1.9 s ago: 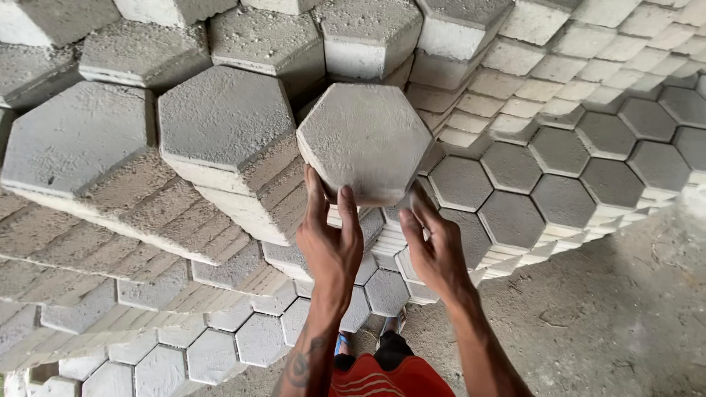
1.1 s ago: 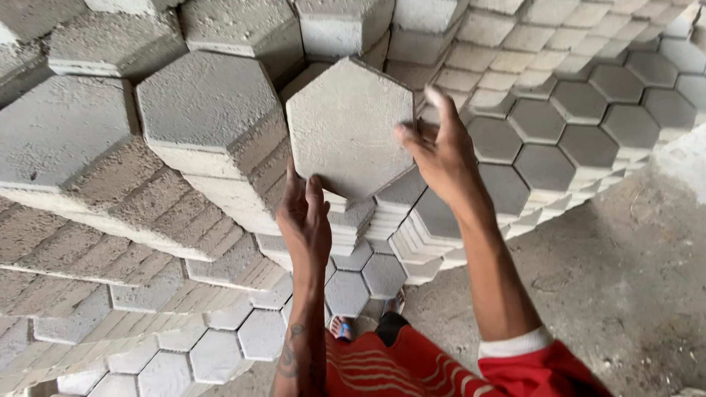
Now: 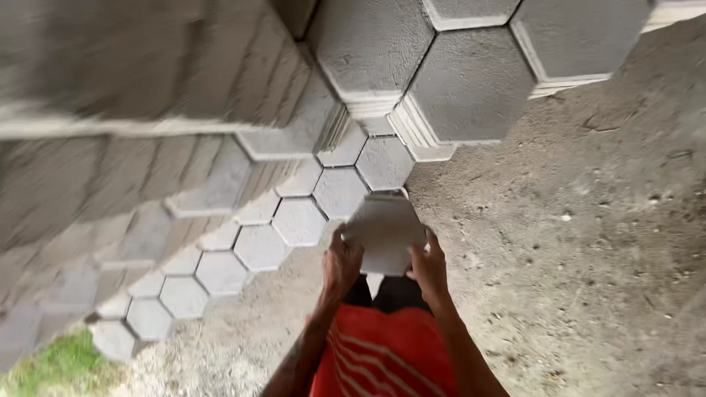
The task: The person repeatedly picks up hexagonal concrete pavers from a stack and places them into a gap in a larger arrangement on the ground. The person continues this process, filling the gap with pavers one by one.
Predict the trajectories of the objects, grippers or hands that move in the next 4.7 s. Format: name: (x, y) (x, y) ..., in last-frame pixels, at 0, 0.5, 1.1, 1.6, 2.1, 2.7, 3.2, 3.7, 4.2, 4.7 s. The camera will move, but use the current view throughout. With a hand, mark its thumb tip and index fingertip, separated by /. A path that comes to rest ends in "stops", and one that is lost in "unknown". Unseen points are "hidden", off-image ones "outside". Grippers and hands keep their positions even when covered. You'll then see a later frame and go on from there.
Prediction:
light gray hexagonal concrete paver: (384, 235) (374, 171) (370, 152) (369, 150) (369, 141) stops
left hand: (357, 245)/(345, 225) (353, 175)/(344, 163) (352, 165)/(352, 170) (350, 161)/(345, 158) (341, 216)/(341, 211) (28, 316)/outside outside outside unknown
right hand: (408, 242)/(425, 226) (392, 176)/(404, 158) (389, 164)/(399, 161) (389, 155)/(398, 156) (393, 211)/(394, 205) (124, 119)/outside unknown

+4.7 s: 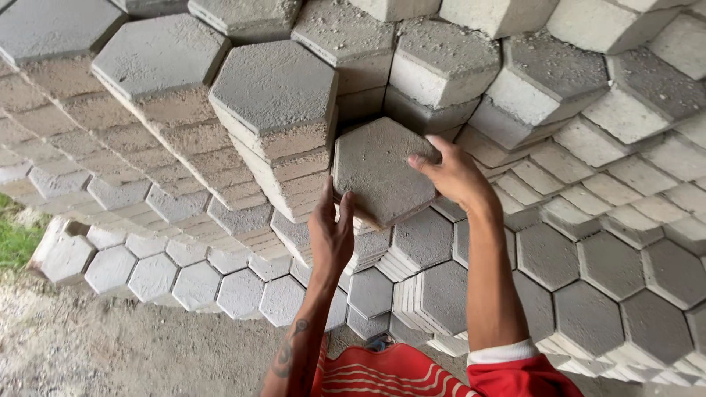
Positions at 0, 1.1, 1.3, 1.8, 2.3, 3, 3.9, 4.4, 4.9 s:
gray hexagonal concrete paver: (385, 170) (357, 322) (349, 331) (372, 297) (376, 292) stops
gray hexagonal concrete paver: hidden (371, 167) (371, 167) (371, 167) (371, 167) (371, 167) (371, 167) (369, 193) (376, 190)
left hand: (349, 191)/(329, 175) (333, 310)/(336, 289) (333, 315)/(335, 302) (364, 287)/(361, 276) (364, 289)/(361, 293) (344, 302)/(344, 301) (337, 213)/(334, 189) (323, 214)/(321, 195) (327, 214)/(325, 205)
right hand: (412, 154)/(430, 136) (377, 337)/(392, 341) (367, 340)/(377, 347) (385, 306)/(394, 309) (386, 302)/(386, 307) (381, 309)/(383, 315) (396, 183)/(414, 181) (356, 240)/(375, 234) (417, 204)/(436, 197)

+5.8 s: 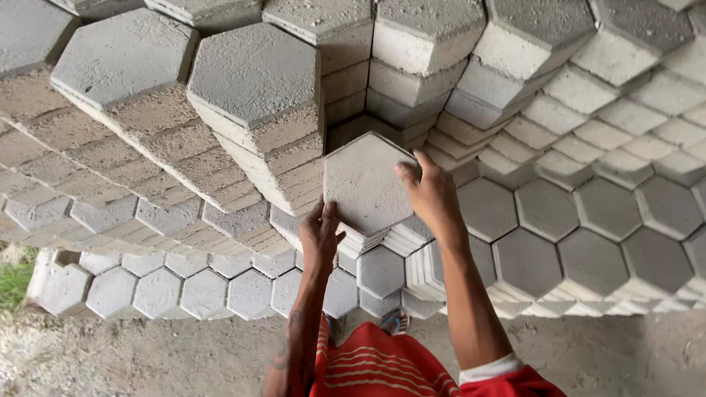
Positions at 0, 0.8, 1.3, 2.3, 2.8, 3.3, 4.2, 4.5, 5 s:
gray hexagonal concrete paver: (371, 183) (370, 301) (370, 304) (379, 276) (384, 268) stops
gray hexagonal concrete paver: hidden (359, 157) (359, 157) (359, 157) (359, 157) (359, 157) (368, 158) (372, 177) (370, 176)
left hand: (330, 205)/(321, 198) (352, 286)/(348, 276) (364, 282)/(355, 278) (368, 260)/(371, 266) (362, 263)/(360, 268) (347, 264)/(347, 264) (339, 202)/(329, 187) (340, 203)/(327, 192) (345, 204)/(327, 192)
right hand: (398, 164)/(413, 154) (393, 304)/(407, 305) (393, 300)/(401, 306) (408, 274)/(402, 279) (396, 293)/(398, 293) (384, 279)/(381, 280) (385, 174)/(395, 174) (380, 223)/(393, 217) (403, 167)/(419, 153)

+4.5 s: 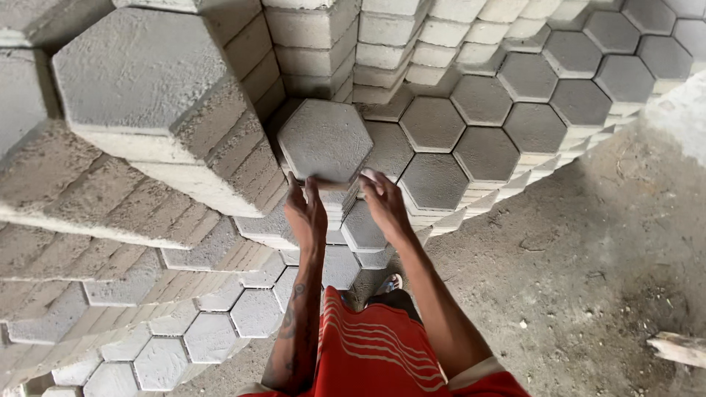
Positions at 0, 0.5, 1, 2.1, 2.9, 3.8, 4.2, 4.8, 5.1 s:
gray hexagonal concrete paver: (325, 141) (323, 142) (326, 143) (381, 255) (372, 237) (373, 221) stops
left hand: (311, 178)/(291, 176) (318, 175)/(292, 175) (326, 178)/(289, 173) (368, 245)/(357, 238) (360, 242)/(358, 238) (347, 223)/(344, 224) (319, 218)/(321, 212) (320, 178)/(303, 173) (323, 168)/(302, 168)
right hand: (360, 178)/(366, 169) (355, 115)/(362, 95) (346, 114)/(350, 99) (408, 237)/(416, 238) (394, 230)/(402, 236) (382, 196)/(391, 200) (337, 140)/(348, 129) (340, 140)/(343, 133) (354, 145)/(353, 143)

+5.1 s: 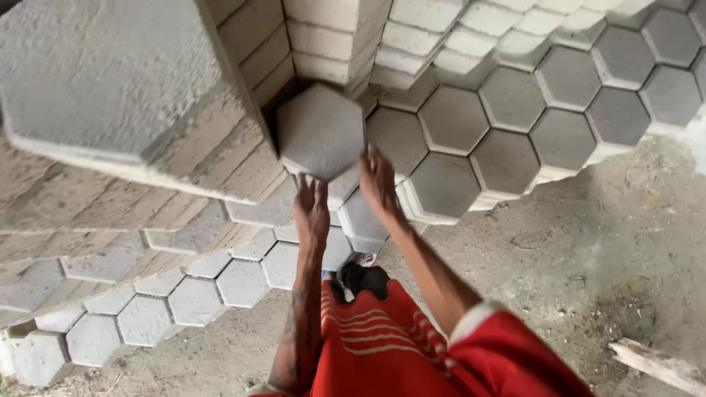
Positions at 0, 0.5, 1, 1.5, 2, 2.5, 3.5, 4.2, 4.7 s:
gray hexagonal concrete paver: (320, 131) (334, 137) (337, 148) (383, 195) (396, 225) (390, 217) (388, 208) stops
gray hexagonal concrete paver: hidden hidden hidden (322, 134) (322, 134) (322, 134) (322, 134) (329, 150) (333, 163)
left hand: (323, 177)/(301, 169) (320, 170)/(302, 167) (315, 180)/(298, 176) (332, 208)/(322, 196) (361, 221)/(356, 215) (353, 234)/(356, 237) (353, 217)/(349, 215) (316, 197)/(310, 190) (322, 196)/(304, 193)
right hand: (362, 151)/(361, 145) (370, 111)/(375, 90) (357, 132)/(360, 110) (400, 197)/(412, 181) (407, 232)/(416, 229) (403, 237)/(406, 236) (390, 206)/(406, 200) (350, 175)/(353, 188) (364, 144)/(376, 127)

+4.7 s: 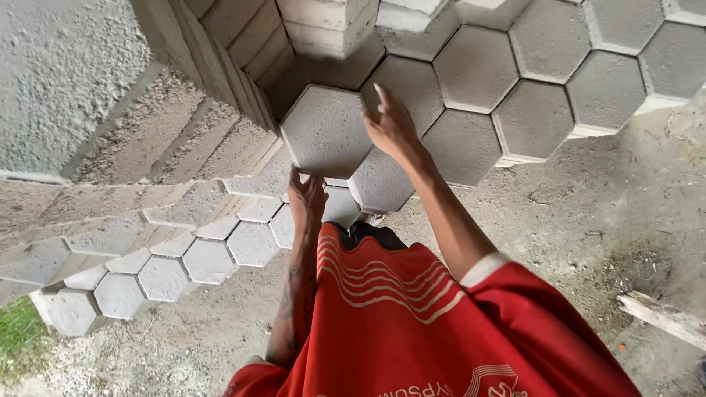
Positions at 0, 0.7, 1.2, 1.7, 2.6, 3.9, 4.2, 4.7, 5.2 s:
gray hexagonal concrete paver: (328, 131) (359, 162) (403, 194) (397, 191) (389, 179) stops
rough gray hexagonal concrete paver: (57, 75) (57, 75) (57, 75) (57, 75) (57, 75) (57, 75) (24, 60) (58, 177) (77, 161)
left hand: (317, 169)/(299, 164) (328, 182)/(311, 164) (373, 195)/(362, 182) (363, 204)/(370, 204) (362, 186)/(358, 184) (8, 322)/outside outside outside outside
right hand: (362, 108)/(377, 86) (390, 157)/(400, 140) (430, 200)/(437, 189) (424, 204)/(425, 201) (422, 198)/(421, 194) (74, 156)/(109, 62) (69, 137)/(141, 54) (167, 237)/(210, 138) outside/(11, 83)

